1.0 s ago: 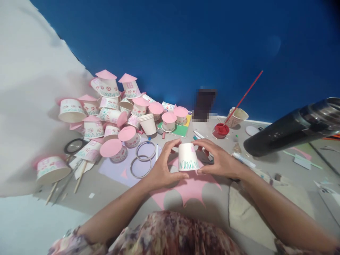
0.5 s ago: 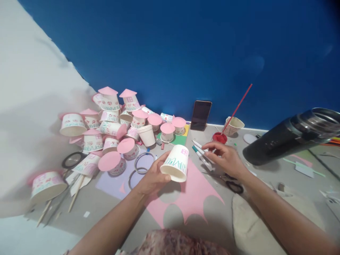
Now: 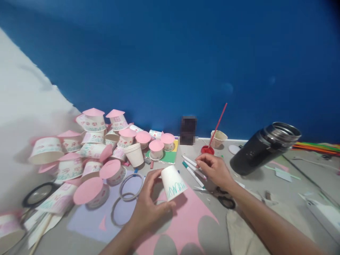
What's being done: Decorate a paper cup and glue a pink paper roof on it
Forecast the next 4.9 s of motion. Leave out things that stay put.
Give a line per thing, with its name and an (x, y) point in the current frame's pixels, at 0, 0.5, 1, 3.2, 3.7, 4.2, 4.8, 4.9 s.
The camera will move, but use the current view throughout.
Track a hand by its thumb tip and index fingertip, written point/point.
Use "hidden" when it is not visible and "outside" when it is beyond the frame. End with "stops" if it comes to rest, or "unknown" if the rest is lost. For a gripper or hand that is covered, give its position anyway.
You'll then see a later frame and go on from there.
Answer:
white paper cup with green grass drawing: (173, 183) (176, 187) (174, 184) hidden (161, 171) (168, 172) (175, 179) (173, 178)
long red paintbrush: (218, 125) (218, 126) (237, 143) (261, 146) (225, 137) (237, 143) (188, 168) (186, 172)
right hand: (198, 162)/(198, 166) (216, 119)/(220, 119) (222, 142)/(220, 150) (236, 141)/(232, 144) (216, 133)/(210, 139) (213, 138)/(204, 143) (184, 197)/(176, 159) (183, 196)/(176, 157)

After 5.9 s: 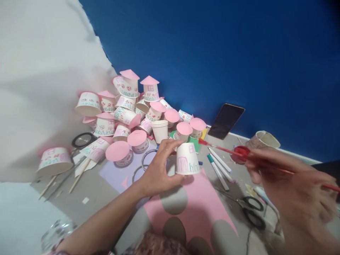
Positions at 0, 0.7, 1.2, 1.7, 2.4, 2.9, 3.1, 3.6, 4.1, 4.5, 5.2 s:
white paper cup with green grass drawing: (188, 159) (188, 160) (190, 161) (191, 162) (191, 163) stops
long red paintbrush: (233, 169) (259, 168) (260, 174) (263, 175) (265, 175) (266, 175) (266, 175) (265, 176) (270, 176) (274, 172) (278, 171)
left hand: (183, 175)/(187, 144) (184, 177)/(187, 144) (185, 179)/(188, 146) (185, 180)/(188, 146) (187, 182)/(189, 147) (188, 183)/(190, 147) (189, 184)/(190, 148) (188, 184)/(191, 148) (188, 183)/(190, 148) stops

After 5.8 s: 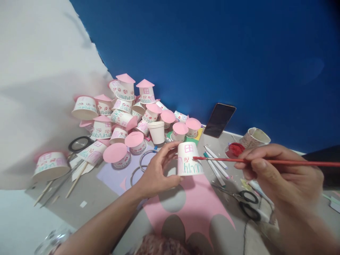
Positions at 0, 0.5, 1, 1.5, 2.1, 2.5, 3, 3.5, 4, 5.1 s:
long red paintbrush: (263, 161) (263, 162) (267, 161) (266, 162) (264, 161) (267, 162) (269, 161) (267, 162) (266, 161) (271, 160)
left hand: (183, 179)/(183, 145) (184, 180)/(182, 145) (183, 180)/(182, 145) (185, 182)/(184, 146) (183, 179)/(182, 146) (185, 181)/(184, 146) (185, 180)/(184, 146) (185, 180)/(184, 146) (186, 177)/(181, 143) (190, 181)/(184, 144)
right hand: (248, 158)/(247, 160) (246, 158)/(245, 161) (254, 156)/(252, 159) (248, 157)/(248, 160) (254, 157)/(252, 158) (249, 156)/(249, 161) (254, 156)/(253, 158) (253, 157)/(252, 160) (259, 157)/(259, 159) (255, 154)/(254, 158)

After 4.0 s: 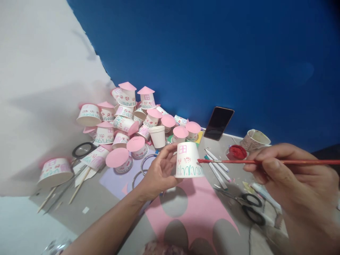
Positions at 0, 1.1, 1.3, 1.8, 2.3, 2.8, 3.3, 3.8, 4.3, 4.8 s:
white paper cup with green grass drawing: (189, 160) (191, 162) (190, 162) (191, 163) (190, 163) (190, 161) (191, 163) (191, 163) (189, 165) (199, 171)
long red paintbrush: (266, 162) (270, 161) (272, 161) (270, 161) (272, 161) (270, 162) (276, 162) (276, 162) (270, 164) (225, 185)
left hand: (187, 180)/(182, 146) (191, 185)/(184, 148) (191, 185)/(184, 148) (191, 187)/(185, 148) (190, 186)/(184, 147) (191, 184)/(185, 148) (191, 184)/(186, 148) (192, 186)/(187, 148) (189, 187)/(186, 149) (194, 192)/(195, 147)
right hand: (258, 158)/(258, 160) (254, 156)/(253, 160) (258, 156)/(257, 159) (255, 157)/(254, 162) (260, 157)/(258, 160) (258, 157)/(255, 160) (264, 156)/(262, 159) (263, 157)/(261, 160) (239, 167)/(234, 144) (202, 193)/(202, 155)

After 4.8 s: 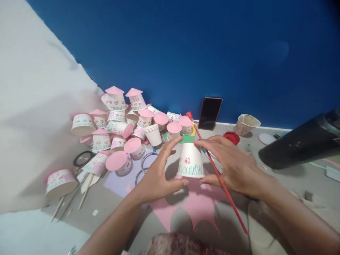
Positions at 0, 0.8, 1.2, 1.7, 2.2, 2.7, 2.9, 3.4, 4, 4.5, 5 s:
white paper cup with green grass drawing: (190, 161) (180, 153) (181, 157) (182, 158) (183, 158) (184, 160) (184, 160) (185, 162) stops
long red paintbrush: (215, 169) (244, 138) (235, 147) (236, 150) (238, 148) (237, 150) (238, 149) (239, 150) (240, 151) (242, 149) (243, 149)
left hand: (188, 180)/(184, 139) (180, 166)/(174, 139) (179, 170)/(177, 142) (178, 173)/(178, 143) (178, 174)/(179, 144) (178, 176)/(180, 145) (177, 177)/(179, 144) (179, 179)/(181, 146) (180, 179)/(182, 146) stops
right hand: (196, 179)/(192, 145) (237, 135)/(232, 138) (225, 146)/(219, 147) (223, 151)/(217, 154) (226, 151)/(220, 152) (224, 152)/(217, 154) (225, 150)/(219, 153) (225, 152)/(219, 154) (226, 152)/(220, 156) (228, 152)/(223, 156) (228, 152)/(223, 154)

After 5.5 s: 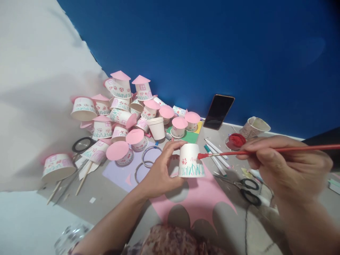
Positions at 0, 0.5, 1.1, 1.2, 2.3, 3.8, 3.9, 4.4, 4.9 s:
right hand: (251, 147)/(247, 150) (244, 144)/(239, 153) (240, 146)/(235, 154) (240, 147)/(236, 155) (239, 146)/(235, 155) (239, 145)/(241, 149) (239, 145)/(240, 150) (238, 145)/(239, 150) (236, 147)/(237, 151)

